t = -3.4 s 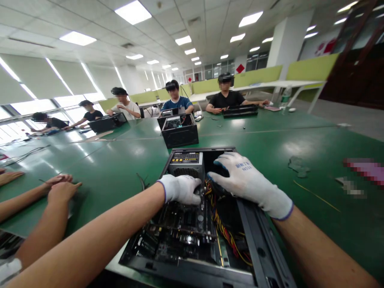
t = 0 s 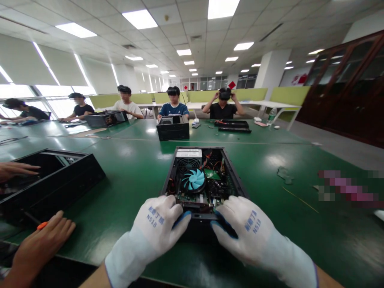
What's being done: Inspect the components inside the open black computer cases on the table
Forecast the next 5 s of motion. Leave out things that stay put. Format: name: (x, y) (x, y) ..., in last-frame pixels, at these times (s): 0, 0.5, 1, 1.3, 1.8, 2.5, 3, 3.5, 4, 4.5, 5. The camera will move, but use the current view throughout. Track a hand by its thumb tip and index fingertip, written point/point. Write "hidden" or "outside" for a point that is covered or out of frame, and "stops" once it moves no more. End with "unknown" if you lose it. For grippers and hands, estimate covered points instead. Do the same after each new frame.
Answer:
black computer case with green motherboard: (202, 190) (212, 214) (216, 218) (216, 217) (215, 216) (216, 217) (220, 220) stops
turquoise CPU cooler fan: (194, 179) (194, 179) (197, 197) (195, 196) (218, 184) (216, 176) (221, 175) stops
left hand: (187, 214)/(178, 219) (197, 261)/(186, 268) (198, 259)/(185, 269) (198, 257)/(186, 267) (198, 258)/(185, 267) (198, 258)/(186, 265) (196, 216)/(203, 204) (202, 207)/(205, 195) (199, 208)/(203, 196) (198, 204)/(201, 197) (200, 205)/(202, 197)
right hand: (216, 225)/(219, 220) (241, 269)/(237, 259) (208, 203)/(204, 197) (207, 204)/(204, 205) (220, 190)/(225, 187) (216, 188)/(219, 180) (220, 181)/(227, 178) (220, 183)/(225, 178) (220, 185)/(225, 180) stops

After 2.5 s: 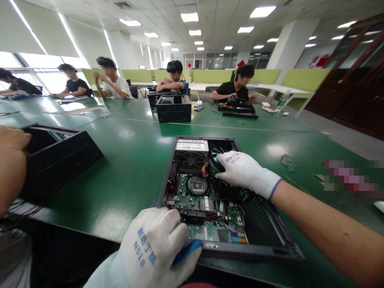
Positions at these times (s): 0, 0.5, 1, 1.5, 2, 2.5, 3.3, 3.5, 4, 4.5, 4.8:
left hand: (195, 240)/(182, 246) (195, 199)/(203, 187) (201, 189)/(204, 179) (198, 191)/(202, 180) (197, 187)/(200, 180) (198, 187)/(201, 180) (199, 187)/(202, 180) (199, 188)/(202, 179) (195, 182)/(196, 176) (199, 190)/(199, 181) (201, 187)/(200, 181)
right hand: (217, 172)/(221, 164) (222, 164)/(230, 162) (222, 167)/(228, 162) (222, 169)/(228, 164) stops

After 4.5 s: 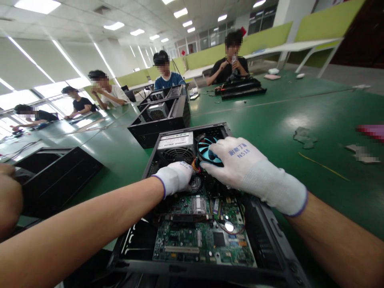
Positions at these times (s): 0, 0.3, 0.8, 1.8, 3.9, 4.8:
black computer case with green motherboard: (200, 208) (200, 208) (200, 208) (200, 208) hidden (50, 181)
black computer case with yellow-labelled power supply: (161, 120) (161, 120) (161, 120) (161, 120) (141, 126) (157, 152)
turquoise CPU cooler fan: (209, 150) (210, 150) (211, 151) (208, 151) (14, 182) (14, 182)
right hand: (203, 164)/(214, 158) (205, 164)/(214, 158) (203, 164)/(214, 158) (202, 164)/(213, 156) (121, 163)/(126, 142) (165, 170)/(176, 162)

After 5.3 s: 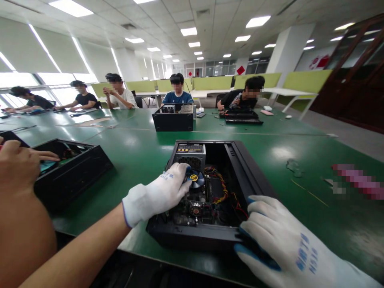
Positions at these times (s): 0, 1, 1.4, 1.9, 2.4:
black computer case with yellow-labelled power supply: (210, 192) (222, 206) stops
black CPU cooler fan with yellow sticker: (193, 178) (196, 174) (217, 170) (221, 170) (220, 170)
left hand: (189, 181)/(190, 169) (194, 179)/(194, 163) (194, 187)/(196, 174) (196, 196)/(201, 186) (198, 190)/(200, 184)
right hand: (242, 245)/(240, 234) (204, 191)/(205, 192) (225, 184)/(224, 182) (228, 179)/(226, 178) (227, 181)/(226, 179)

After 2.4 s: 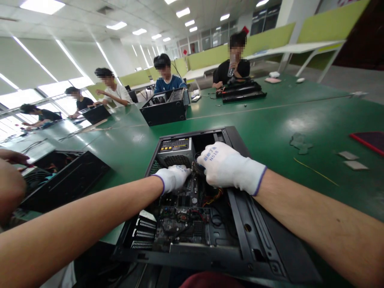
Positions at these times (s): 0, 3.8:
black computer case with blue motherboard: (166, 108) (160, 122)
left hand: (185, 183)/(189, 176) (97, 190)/(99, 177)
right hand: (206, 173)/(208, 171) (164, 138)/(172, 124)

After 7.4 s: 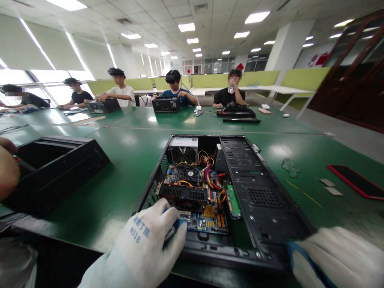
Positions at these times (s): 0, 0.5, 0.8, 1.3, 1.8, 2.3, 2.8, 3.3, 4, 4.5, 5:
black CPU cooler fan with white sticker: (190, 174) (190, 174) (191, 173) (193, 170) (209, 161) stops
left hand: (182, 221)/(177, 229) (191, 172)/(188, 176) (190, 151)/(187, 155) (190, 156)/(185, 154) (187, 164)/(183, 160) (190, 175)/(188, 167) (186, 190)/(190, 179) (192, 186)/(196, 175) (191, 186)/(194, 177) stops

